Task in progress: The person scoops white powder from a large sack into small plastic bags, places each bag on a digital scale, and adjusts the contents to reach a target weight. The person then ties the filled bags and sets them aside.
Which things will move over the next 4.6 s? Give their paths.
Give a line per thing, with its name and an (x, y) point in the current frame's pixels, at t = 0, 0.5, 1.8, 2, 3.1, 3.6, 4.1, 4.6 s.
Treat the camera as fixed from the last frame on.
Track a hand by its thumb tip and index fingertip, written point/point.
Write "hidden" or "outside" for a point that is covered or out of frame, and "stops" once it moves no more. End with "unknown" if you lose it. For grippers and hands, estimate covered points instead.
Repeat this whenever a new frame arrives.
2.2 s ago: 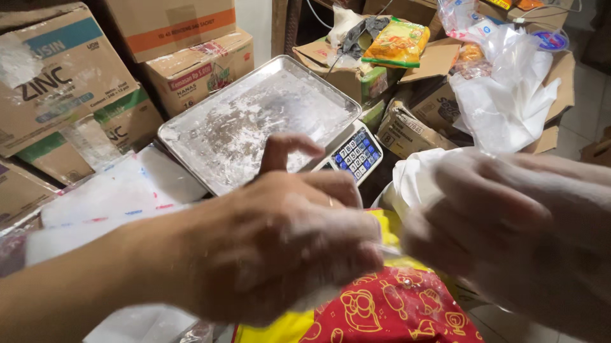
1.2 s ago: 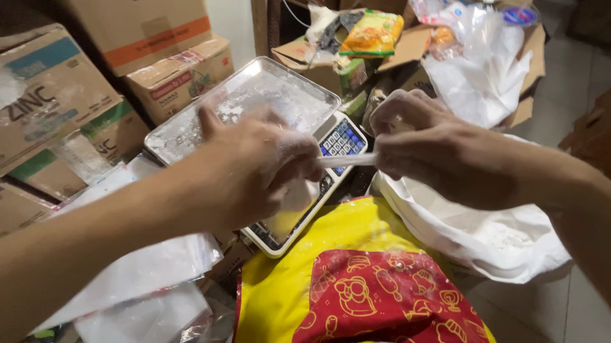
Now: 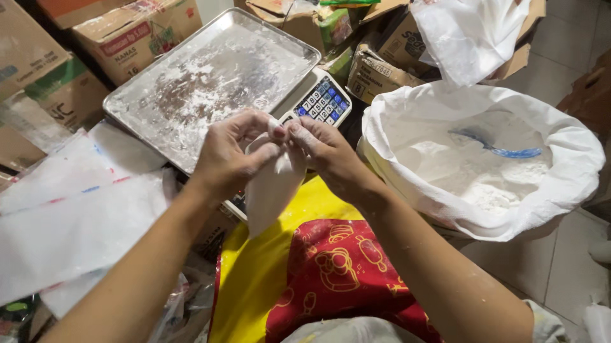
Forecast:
small knotted bag of white powder: (273, 186) (288, 218) (282, 216) (284, 216) (283, 211) (285, 208) (304, 200) (439, 196)
left hand: (280, 146)/(282, 135) (278, 170)/(272, 170) (264, 172)/(235, 146) (266, 170)/(237, 147) (270, 166)/(282, 155) (267, 155)/(273, 177) (297, 144)/(306, 152) (471, 113)/(474, 130)
right hand: (294, 128)/(283, 137) (287, 166)/(279, 165) (282, 182)/(266, 160) (281, 180)/(272, 168) (271, 147)/(272, 154) (282, 135)/(286, 151) (318, 128)/(314, 136) (463, 206)/(441, 176)

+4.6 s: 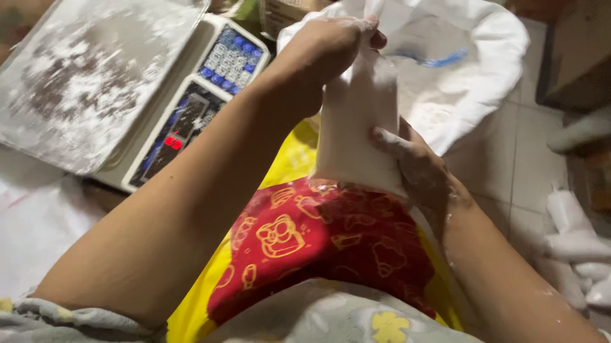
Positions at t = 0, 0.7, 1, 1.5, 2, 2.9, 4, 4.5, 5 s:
small knotted bag of white powder: (358, 129) (505, 231) outside outside outside hidden hidden hidden hidden
open clear plastic bag: hidden hidden hidden hidden hidden hidden outside outside (19, 263)
left hand: (363, 27)/(376, 46) (521, 211)/(500, 201) (564, 238)/(549, 237) (547, 225)/(540, 217) (530, 178)/(500, 183) (153, 178)/(123, 164) (32, 250)/(36, 258) (69, 243)/(23, 251) (75, 249)/(60, 249)
right hand: (371, 132)/(356, 107) (529, 210)/(507, 198) outside outside (600, 182)/(593, 185) (222, 178)/(218, 171) (68, 232)/(84, 230) (90, 234)/(93, 227) (100, 188)/(104, 189)

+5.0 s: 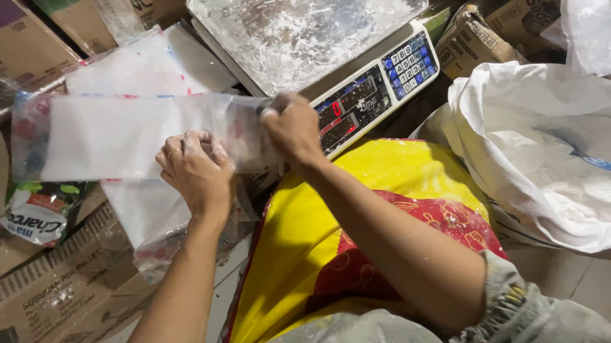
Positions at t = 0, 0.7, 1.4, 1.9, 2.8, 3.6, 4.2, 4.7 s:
open clear plastic bag: (196, 135) (453, 112) outside outside (544, 167) (575, 151) (520, 155) (543, 136)
left hand: (218, 147)/(210, 141) (328, 120)/(327, 129) (466, 164)/(458, 175) (470, 165)/(474, 168) (534, 131)/(506, 134) (524, 129)/(501, 127) (467, 109)/(466, 110) (495, 110)/(506, 77)
right hand: (270, 111)/(269, 113) (588, 25)/(538, 41) outside outside (506, 164)/(505, 162) (529, 148)/(532, 139) (547, 140)/(544, 144) (512, 149)/(505, 131)

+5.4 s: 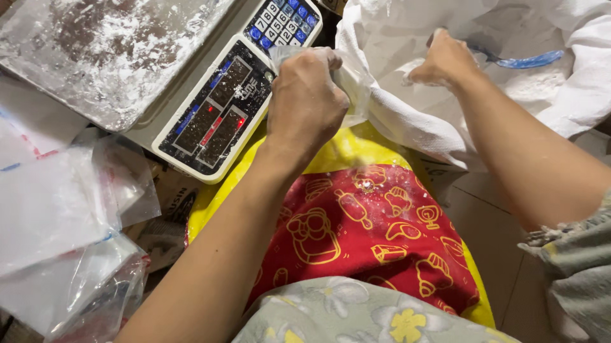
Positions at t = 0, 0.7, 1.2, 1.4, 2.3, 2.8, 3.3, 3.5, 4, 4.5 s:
open clear plastic bag: (346, 88) (345, 93) (347, 98) (346, 97) (380, 62) (377, 76) (424, 70) (427, 83) (429, 88) (434, 90)
translucent plastic scoop cup: (420, 76) (434, 62) (433, 90) (437, 94) (440, 68) (486, 20) (512, 12) (499, 24) (492, 21) (492, 16)
left hand: (328, 79)/(339, 55) (326, 89)/(339, 67) (325, 94)/(338, 73) (322, 91)/(336, 73) (357, 65)/(367, 25) (410, 21)/(418, 7) (456, 15)/(456, 16) (451, 35)/(453, 35) (443, 52)/(451, 37) (439, 59)/(445, 31)
right hand: (407, 82)/(438, 40) (434, 75)/(431, 23) (422, 102)/(431, 71) (431, 89)/(438, 88) (480, 56)/(479, 55) (563, 0)/(558, 1) outside outside (483, 8)/outside (477, 13)/outside

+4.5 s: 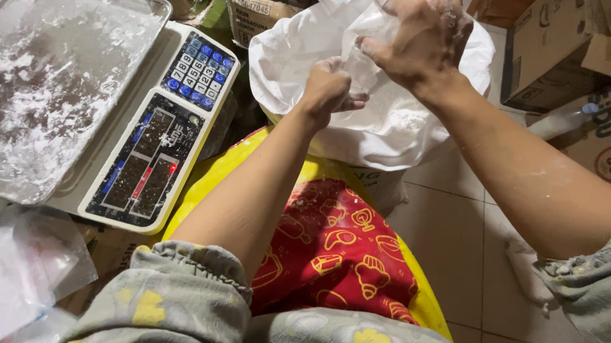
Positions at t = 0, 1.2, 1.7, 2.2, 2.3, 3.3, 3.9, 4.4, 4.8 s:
open clear plastic bag: (351, 112) (352, 102) (347, 99) (338, 97) (339, 79) outside (26, 86) (22, 82) outside
translucent plastic scoop cup: (374, 48) (373, 44) (383, 61) (393, 76) (396, 81) hidden hidden hidden hidden
left hand: (346, 87)/(348, 62) (348, 71)/(344, 44) (337, 75)/(338, 37) (323, 79)/(323, 34) (320, 74)/(323, 25) outside outside outside outside
right hand: (361, 47)/(383, 17) (370, 25)/(403, 19) unknown

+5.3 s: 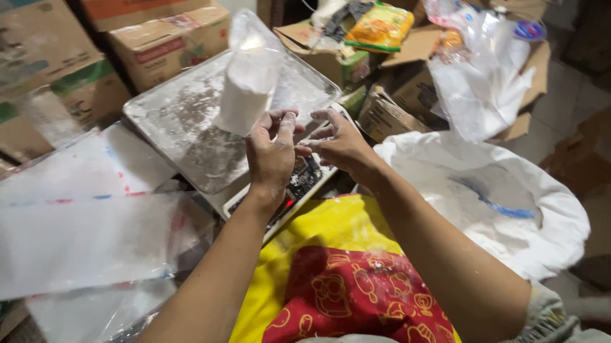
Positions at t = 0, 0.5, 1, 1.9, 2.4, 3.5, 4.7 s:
blue plastic spoon: (489, 203) (488, 177) (493, 183) (499, 167) (338, 33) (289, 66) (302, 52)
left hand: (289, 114)/(296, 112) (398, 140)/(401, 141) (435, 156)/(435, 156) (397, 149)/(400, 148) (290, 111)/(268, 95) (267, 108)/(217, 88) (317, 138)/(291, 123)
right hand: (306, 143)/(312, 117) (486, 180)/(493, 170) (506, 204)/(504, 207) (531, 193)/(528, 180) (383, 61)/(377, 57) (327, 62)/(329, 73) (352, 54)/(349, 66)

